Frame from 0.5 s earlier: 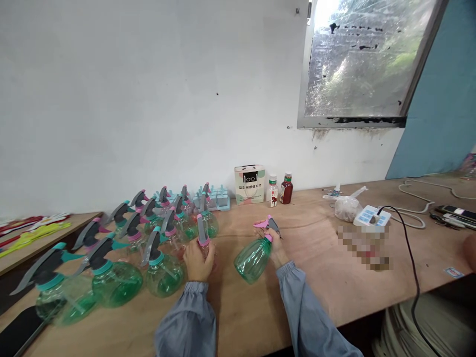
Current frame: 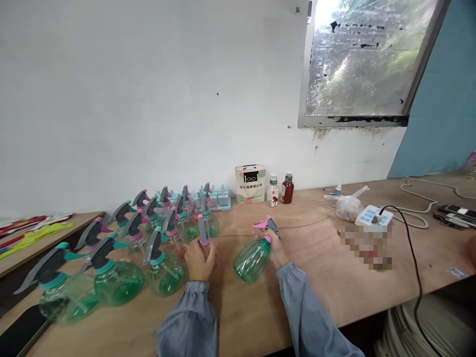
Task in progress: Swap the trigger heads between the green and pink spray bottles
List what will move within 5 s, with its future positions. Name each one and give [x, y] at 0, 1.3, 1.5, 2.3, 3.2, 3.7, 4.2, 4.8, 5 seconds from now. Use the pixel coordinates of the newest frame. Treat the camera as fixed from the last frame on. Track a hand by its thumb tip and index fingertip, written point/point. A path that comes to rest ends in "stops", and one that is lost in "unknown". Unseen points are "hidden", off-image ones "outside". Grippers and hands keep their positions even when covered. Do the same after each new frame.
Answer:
green spray bottle with pink and grey trigger: [254, 258] [252, 257] [252, 257] [250, 256] [297, 228] [299, 225] [296, 218] [291, 208] [291, 208]
pink spray bottle with pink and grey trigger: [205, 250] [204, 251] [205, 251] [205, 251] [205, 250] [205, 250] [209, 251] [245, 258] [250, 262]
left hand: [209, 242]/[204, 238] [210, 242]/[205, 238] [210, 242]/[205, 238] [210, 242]/[206, 239] [210, 242]/[206, 239] [211, 242]/[207, 239] [215, 242]/[212, 239] [242, 255]/[228, 236] [216, 227]/[198, 218]

